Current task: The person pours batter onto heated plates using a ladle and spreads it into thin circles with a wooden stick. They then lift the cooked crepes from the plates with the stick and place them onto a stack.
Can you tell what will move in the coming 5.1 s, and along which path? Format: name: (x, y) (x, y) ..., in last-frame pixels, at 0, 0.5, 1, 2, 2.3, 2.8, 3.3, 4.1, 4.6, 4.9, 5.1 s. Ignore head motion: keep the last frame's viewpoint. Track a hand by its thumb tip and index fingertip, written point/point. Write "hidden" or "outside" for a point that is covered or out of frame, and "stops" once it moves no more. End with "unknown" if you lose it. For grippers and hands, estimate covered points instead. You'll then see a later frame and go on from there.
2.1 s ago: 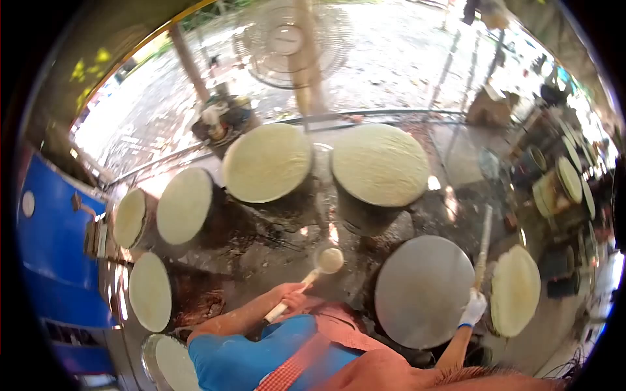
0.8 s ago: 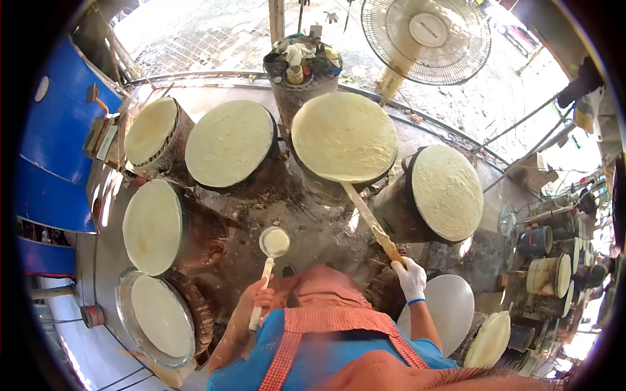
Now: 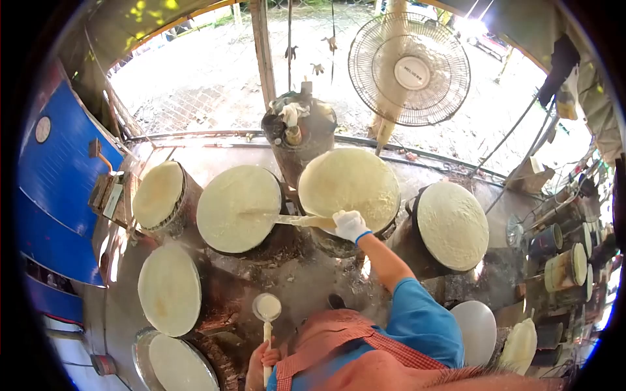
ladle with pale handle: (267, 328) (271, 327) (233, 373) (196, 360) (197, 365) outside outside (190, 353) (178, 359) outside outside
long flat wooden stick: (295, 220) (347, 71) (265, 102) (177, 155) (158, 178) (190, 358) (117, 292) (180, 147) (151, 182) (143, 333) (174, 372)
thin round crepe: (349, 189) (384, 123) (285, 158) (153, 194) (153, 199) (153, 199) (153, 199) hidden hidden hidden hidden
thin round crepe: (169, 289) (169, 289) (169, 289) (169, 289) (169, 289) (166, 296) (152, 286) (161, 193) stops
left hand: (264, 341)/(271, 337) (270, 343)/(277, 335) (241, 382)/(240, 376) (201, 367)/(198, 361) (207, 376)/(202, 366) outside outside (190, 355)/(187, 348) (187, 366)/(182, 358) outside outside
right hand: (336, 224)/(340, 219) (402, 99)/(406, 95) (245, 119)/(248, 114) (180, 185)/(181, 184) (176, 202)/(186, 198) (204, 326)/(193, 320) (145, 275)/(144, 268) (184, 168)/(184, 171) (172, 194)/(174, 191) (141, 319)/(143, 312) (166, 352)/(166, 344)

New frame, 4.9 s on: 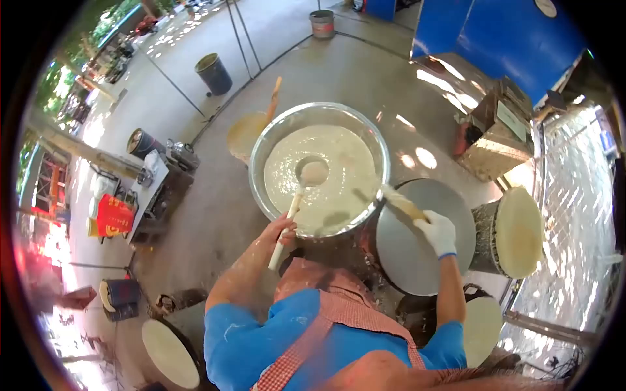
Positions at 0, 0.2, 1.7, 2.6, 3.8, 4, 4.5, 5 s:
ladle with pale handle: (296, 200) (287, 200) (371, 205) outside (431, 387) (430, 388) (412, 377) (392, 366)
long flat wooden stick: (396, 199) (329, 208) (378, 273) outside outside outside outside outside
left hand: (292, 217)/(299, 212) (287, 206)/(291, 206) (339, 205)/(322, 223) outside (419, 377)/(432, 381) (416, 380)/(430, 383) (392, 378)/(407, 371) (373, 371)/(385, 364)
right hand: (419, 220)/(424, 217) (362, 223)/(373, 224) (339, 331)/(349, 323) outside outside outside outside outside

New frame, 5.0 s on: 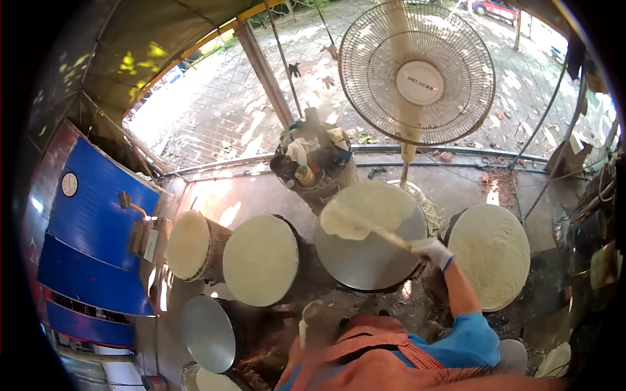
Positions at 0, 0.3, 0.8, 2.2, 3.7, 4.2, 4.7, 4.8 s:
ladle with pale handle: (303, 327) (300, 334) (296, 343) (266, 354) (308, 346) (288, 339) (287, 332) (290, 328)
long flat wooden stick: (377, 230) (364, 247) (374, 238) (375, 299) (415, 228) (419, 249) (399, 249) (393, 262)
left hand: (310, 346)/(305, 334) (308, 352)/(303, 341) (310, 356)/(302, 348) (266, 374)/(267, 359) (305, 363)/(310, 355) (286, 357)/(290, 351) (284, 341)/(281, 345) (285, 336)/(282, 340)
right hand: (411, 248)/(408, 246) (409, 258)/(405, 256) (410, 245)/(406, 245) (373, 336)/(378, 332) (419, 268)/(423, 263) (408, 289)/(408, 284) (411, 277)/(416, 273) (414, 284)/(417, 277)

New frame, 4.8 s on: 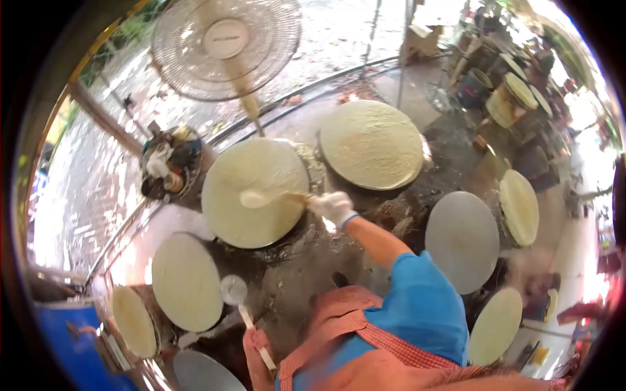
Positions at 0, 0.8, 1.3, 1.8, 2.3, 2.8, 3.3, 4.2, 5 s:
ladle with pale handle: (246, 318) (235, 280) (257, 363) outside outside hidden outside outside outside
long flat wooden stick: (282, 197) (285, 240) (232, 301) outside outside outside outside (199, 383) (194, 379)
left hand: (249, 328)/(250, 334) (247, 286)/(250, 280) (262, 369)/(262, 362) outside outside outside outside outside outside
right hand: (313, 202)/(313, 196) (318, 262)/(318, 250) (288, 304)/(287, 298) outside outside outside outside (224, 379)/(220, 373) (216, 381)/(214, 377)

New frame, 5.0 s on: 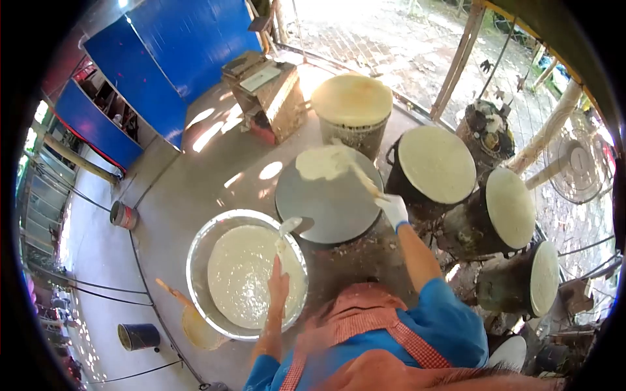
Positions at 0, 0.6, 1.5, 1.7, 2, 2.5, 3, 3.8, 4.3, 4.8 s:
ladle with pale handle: (281, 246) (285, 262) (294, 313) (297, 316) (297, 323) (298, 333) (281, 340) (287, 352) (301, 334) (312, 319)
long flat wooden stick: (360, 174) (335, 191) (331, 165) (336, 198) (322, 184) (322, 205) (359, 250) (363, 225) (350, 240) (380, 180)
left hand: (286, 275)/(275, 256) (297, 287)/(280, 273) (314, 324)/(303, 316) (316, 327)/(306, 319) (316, 335)/(308, 328) (317, 344)/(307, 338) (294, 350)/(289, 349) (295, 366)/(299, 375) (307, 350)/(309, 361) (320, 335)/(319, 343)
right hand: (371, 202)/(368, 199) (372, 199)/(367, 200) (361, 175)/(355, 175) (376, 189)/(367, 190) (353, 178)/(350, 181) (361, 187)/(353, 188) (389, 277)/(387, 268) (376, 259)/(378, 254) (383, 255)/(384, 252) (394, 206)/(394, 204)

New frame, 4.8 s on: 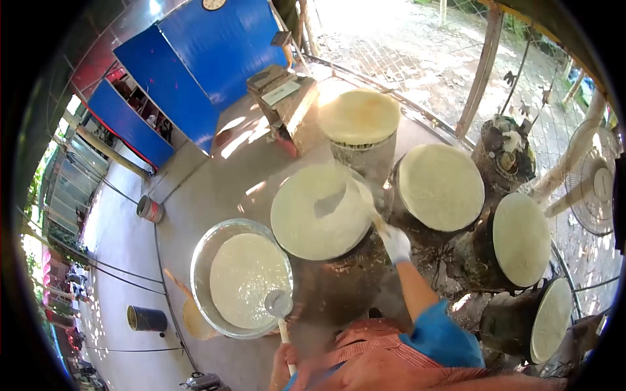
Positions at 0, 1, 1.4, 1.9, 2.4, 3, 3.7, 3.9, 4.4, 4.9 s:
ladle with pale handle: (283, 327) (266, 328) (270, 267) (276, 278) (334, 300) (460, 323) (483, 306) (482, 317) (487, 355) (465, 365)
long flat wooden stick: (366, 202) (363, 199) (346, 231) (332, 265) (421, 250) (551, 286) hidden hidden hidden hidden
thin round crepe: (552, 320) (552, 320) (552, 320) (552, 320) (552, 320) (545, 319) (568, 348) hidden hidden hidden
left hand: (287, 344)/(284, 351) (267, 341)/(268, 344) (275, 277)/(269, 285) (282, 288)/(288, 295) (321, 308)/(338, 307) (450, 322)/(456, 331) (478, 302)/(478, 312) (480, 316)/(477, 325) (484, 358)/(481, 366) (459, 365)/(459, 370)
right hand: (378, 231)/(380, 228) (375, 223)/(380, 216) (380, 250)/(382, 239) (360, 298)/(365, 286) (420, 293)/(430, 292) (532, 323)/(536, 327) unknown

